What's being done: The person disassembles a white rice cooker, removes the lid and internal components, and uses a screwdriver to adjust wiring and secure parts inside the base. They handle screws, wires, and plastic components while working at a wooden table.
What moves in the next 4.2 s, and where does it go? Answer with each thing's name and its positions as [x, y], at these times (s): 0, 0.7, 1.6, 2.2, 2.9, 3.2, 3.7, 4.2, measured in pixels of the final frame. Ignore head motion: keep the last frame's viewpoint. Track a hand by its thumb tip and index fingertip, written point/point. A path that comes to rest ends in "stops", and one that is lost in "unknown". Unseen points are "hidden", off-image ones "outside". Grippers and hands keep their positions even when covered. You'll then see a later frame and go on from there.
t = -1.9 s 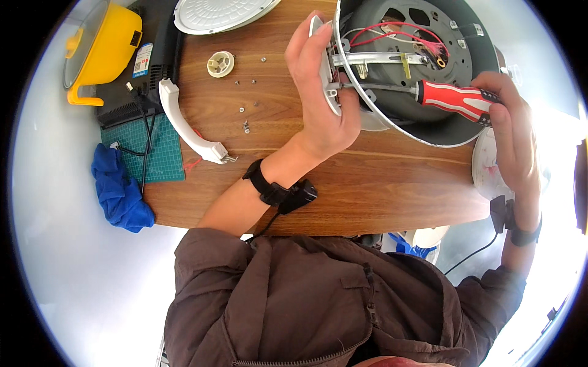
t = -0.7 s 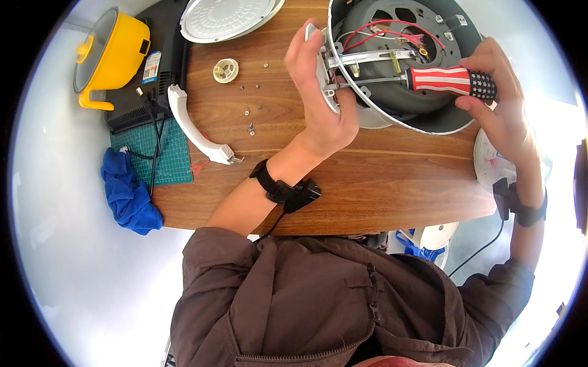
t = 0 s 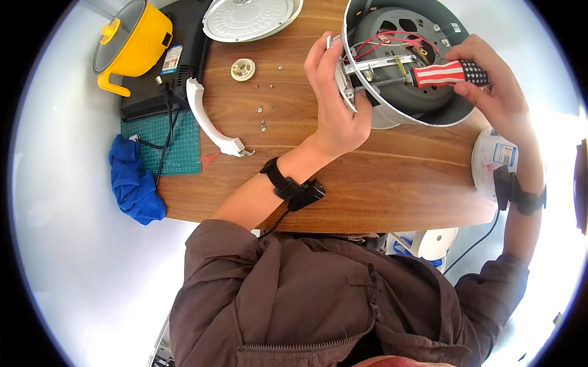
stars-and-stripes screwdriver: [428, 76] [453, 55] [502, 39] [520, 62] [518, 55] [456, 58] [461, 55] [461, 50]
small silver screw: [257, 86] [257, 86] [257, 86] hidden hidden outside outside outside
left hand: [356, 87]/[336, 40] [374, 122]/[336, 55] [252, 67]/[255, 63] [249, 85]/[252, 79] [195, 17]/[206, 6] outside outside outside
right hand: [457, 89]/[453, 61] [481, 73]/[474, 52] [515, 74]/[513, 52] [515, 60]/[519, 58] [526, 90]/[514, 63] [501, 114]/[481, 68] [497, 106]/[484, 65] [489, 114]/[486, 60]

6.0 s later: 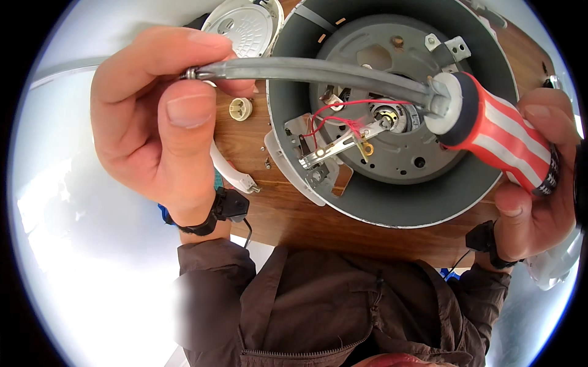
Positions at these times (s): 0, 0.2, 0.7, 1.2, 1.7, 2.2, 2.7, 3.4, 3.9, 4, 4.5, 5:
stars-and-stripes screwdriver: [459, 112] [469, 114] [487, 110] [529, 102] [546, 96] [529, 85] [527, 108] [496, 133] [488, 132] [493, 135] [487, 128] [493, 132]
white rice cooker body with gray interior and red wires: [390, 110] [390, 110] [390, 110] [381, 115] [389, 114] [388, 119] [387, 118] [389, 123] [385, 123] [385, 123] [382, 121] [379, 121]
small silver screw: [188, 74] [190, 77] [197, 41] hidden hidden hidden hidden hidden [180, 37] [176, 38] [133, 50] [156, 38]
left hand: [186, 100]/[198, 25] [184, 122]/[194, 24] [195, 117]/[221, 99] [287, 154]/[299, 119] [306, 152]/[312, 130] [305, 156]/[311, 132] [297, 171]/[314, 130] [297, 173]/[311, 143] [292, 168]/[309, 146] [291, 168]/[309, 146] [274, 160]/[288, 105] [268, 155]/[277, 104]
right hand: [501, 225]/[535, 99] [507, 231]/[536, 102] [509, 241]/[530, 102] [525, 217]/[545, 92] [548, 185]/[565, 115] [539, 154]/[545, 96] [511, 207]/[546, 115] [495, 232]/[546, 129] [494, 230]/[544, 128] [494, 229]/[544, 128] [495, 225]/[544, 129] [495, 224]/[543, 120]

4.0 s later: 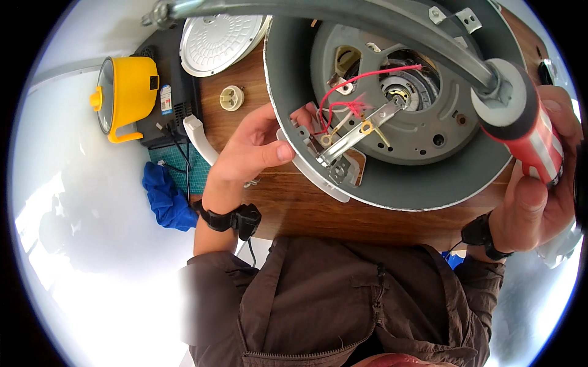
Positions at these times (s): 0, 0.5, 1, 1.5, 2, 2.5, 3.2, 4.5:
stars-and-stripes screwdriver: [507, 101] [501, 94] [508, 96] [550, 137] [483, 175] [466, 108] [445, 84] [452, 76]
white rice cooker body with gray interior and red wires: [391, 94] [395, 89] [388, 85] [356, 88] [360, 88] [361, 106] [361, 97] [360, 100]
small silver screw: [156, 15] [108, 26] [135, 15] [446, 14] [372, 147] [354, 94] stops
left hand: [290, 151]/[307, 128] [270, 143]/[280, 88] [263, 136]/[269, 86] [282, 139]/[285, 85] [301, 148]/[291, 86] [306, 145]/[294, 90] [317, 146]/[294, 89] [311, 142]/[289, 88]
right hand: [523, 198]/[553, 95] [523, 194]/[553, 96] [525, 192]/[551, 87] [554, 215]/[561, 118] [507, 231]/[530, 160] [497, 162]/[519, 94] [481, 129]/[490, 49] [478, 95]/[482, 29]

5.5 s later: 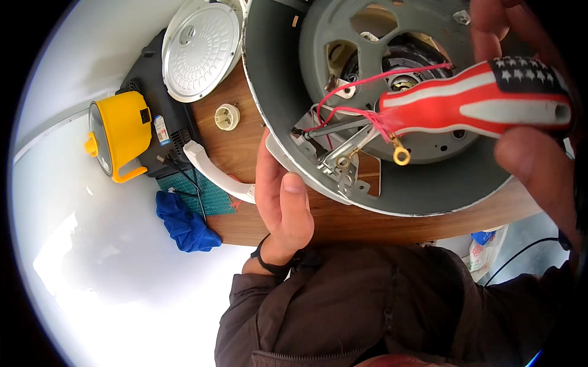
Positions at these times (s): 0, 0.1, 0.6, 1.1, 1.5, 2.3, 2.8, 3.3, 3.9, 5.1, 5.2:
stars-and-stripes screwdriver: [436, 106] [442, 110] [420, 114] [409, 140] [398, 121] [447, 57] [444, 62] [441, 65] [453, 69] [540, 130] [536, 151]
white rice cooker body with gray interior and red wires: [381, 87] [386, 82] [386, 81] [386, 78] [409, 78] [411, 72] [413, 73] [414, 71] [414, 74] [412, 63] [412, 63]
small silver screw: [305, 134] [309, 135] hidden hidden hidden hidden hidden hidden hidden [431, 114] [411, 135]
left hand: [288, 174]/[277, 119] [284, 172]/[281, 120] [282, 156]/[293, 112] [289, 153]/[303, 112] [308, 151]/[312, 109] [321, 150]/[311, 106] [318, 153]/[308, 110] [315, 152]/[316, 112] [324, 157]/[315, 113] [310, 188]/[250, 143] [323, 209]/[265, 163]
right hand: [466, 117]/outside [471, 123]/outside [471, 175]/[473, 29] [470, 187]/[457, 32] [481, 171]/[458, 11] [511, 32]/outside [514, 44]/outside [514, 48]/outside [518, 59]/[502, 7] unknown

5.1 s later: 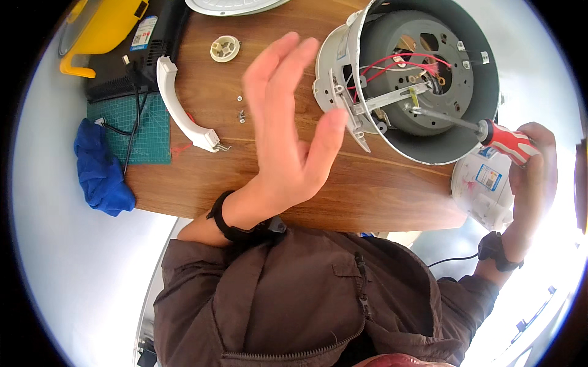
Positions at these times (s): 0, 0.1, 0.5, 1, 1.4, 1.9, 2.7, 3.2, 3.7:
stars-and-stripes screwdriver: [489, 134] [486, 142] [472, 153] [467, 154] [452, 163] [455, 179] [492, 134] [508, 145] [528, 121]
white rice cooker body with gray interior and red wires: [419, 77] [419, 77] [419, 77] [419, 77] [419, 77] [419, 77] [405, 47] [484, 101] [484, 101]
small silver screw: [414, 111] [399, 119] [379, 144] [376, 146] [401, 123] [430, 95] hidden hidden [571, 164]
left hand: [351, 113]/[325, 50] [368, 129]/[354, 65] [359, 145]/[372, 131] [358, 147]/[370, 141] [345, 135]/[368, 134] [460, 155]/[500, 112] [366, 19]/outside [417, 151]/[462, 120] [468, 129]/[493, 70]
right hand: [534, 148]/[523, 128] [535, 156]/[521, 131] [527, 168]/[511, 138] [517, 181]/[515, 147] [483, 203]/[502, 173] [461, 210]/[446, 175] [485, 155]/[475, 131] [500, 158]/[494, 136] [530, 137]/[522, 90]

